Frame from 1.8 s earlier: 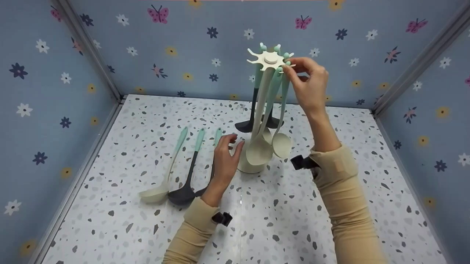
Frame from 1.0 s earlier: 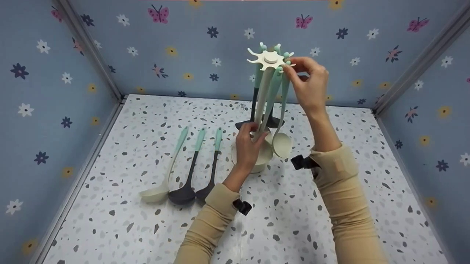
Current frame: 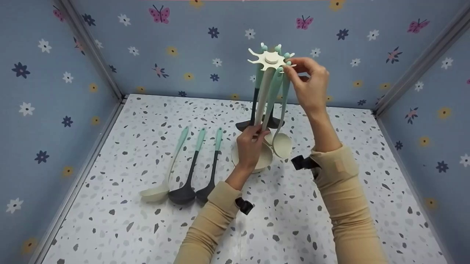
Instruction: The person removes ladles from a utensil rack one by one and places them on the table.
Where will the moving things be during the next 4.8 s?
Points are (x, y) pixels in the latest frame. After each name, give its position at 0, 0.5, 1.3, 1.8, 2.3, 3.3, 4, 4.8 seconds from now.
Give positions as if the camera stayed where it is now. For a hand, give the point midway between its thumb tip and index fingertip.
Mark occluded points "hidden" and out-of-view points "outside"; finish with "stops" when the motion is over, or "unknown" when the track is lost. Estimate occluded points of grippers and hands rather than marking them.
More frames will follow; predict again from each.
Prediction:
cream ladle with mint handle: (267, 119) (266, 120) (242, 121) (207, 122) (180, 123) (152, 147) (152, 156) (153, 158)
left hand: (261, 127) (261, 128) (239, 129) (205, 128) (177, 126) (144, 148) (142, 156) (142, 159)

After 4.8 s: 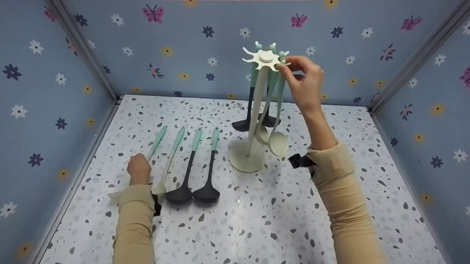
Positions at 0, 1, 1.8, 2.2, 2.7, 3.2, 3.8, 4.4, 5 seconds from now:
left hand: (138, 160) (154, 154) (195, 111) (228, 88) (251, 57) (257, 59) stops
right hand: (275, 60) (277, 61) (281, 95) (278, 111) (275, 119) (269, 122) (268, 124) (268, 126) (268, 129)

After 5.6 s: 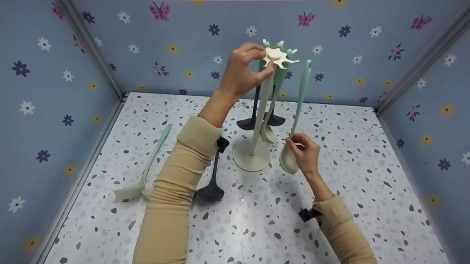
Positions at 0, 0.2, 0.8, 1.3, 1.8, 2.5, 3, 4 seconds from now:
cream ladle with mint handle: (296, 121) (297, 128) (294, 144) (290, 156) (287, 163) (287, 164) stops
right hand: (283, 135) (285, 141) (286, 155) (285, 164) (285, 170) (284, 174) (283, 173) (278, 135)

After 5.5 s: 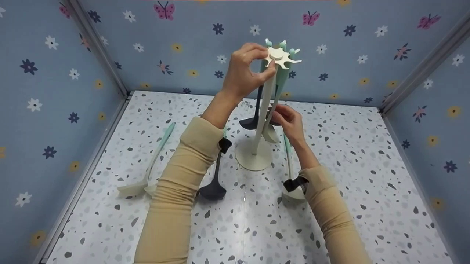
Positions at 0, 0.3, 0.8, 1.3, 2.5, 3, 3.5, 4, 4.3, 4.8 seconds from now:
cream ladle with mint handle: (274, 109) (274, 108) (277, 109) (281, 109) (295, 105) (309, 113) (317, 127) (319, 142) (319, 151) (318, 161)
right hand: (267, 106) (267, 106) (270, 109) (274, 112) (287, 110) (300, 117) (309, 127) (312, 140) (311, 148) (312, 158)

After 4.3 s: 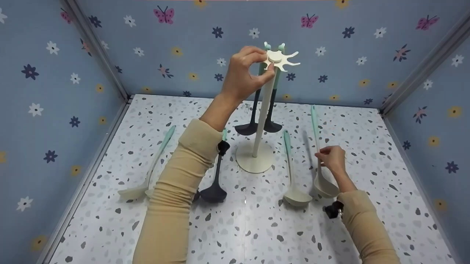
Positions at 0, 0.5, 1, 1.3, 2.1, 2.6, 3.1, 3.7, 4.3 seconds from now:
cream ladle with mint handle: (319, 153) (318, 163) (316, 169) stops
right hand: (312, 150) (313, 160) (311, 165) (311, 167) (311, 167) (312, 167) (312, 153) (311, 112) (302, 64)

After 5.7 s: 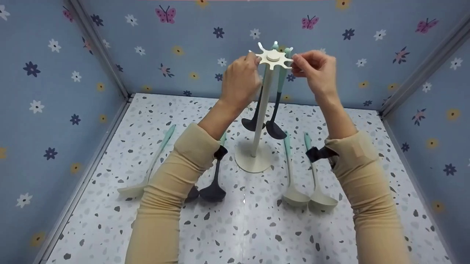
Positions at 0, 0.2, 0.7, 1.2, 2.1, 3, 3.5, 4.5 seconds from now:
black ladle with mint handle: (278, 102) (279, 103) (279, 108) stops
black ladle with mint handle: (258, 103) (258, 112) (269, 98) (273, 100) stops
left hand: (252, 61) (248, 58) (248, 54) (251, 48) (256, 43) (265, 59) stops
right hand: (288, 56) (286, 59) (283, 65) (277, 68) (283, 84) (270, 110) (267, 117) (271, 118)

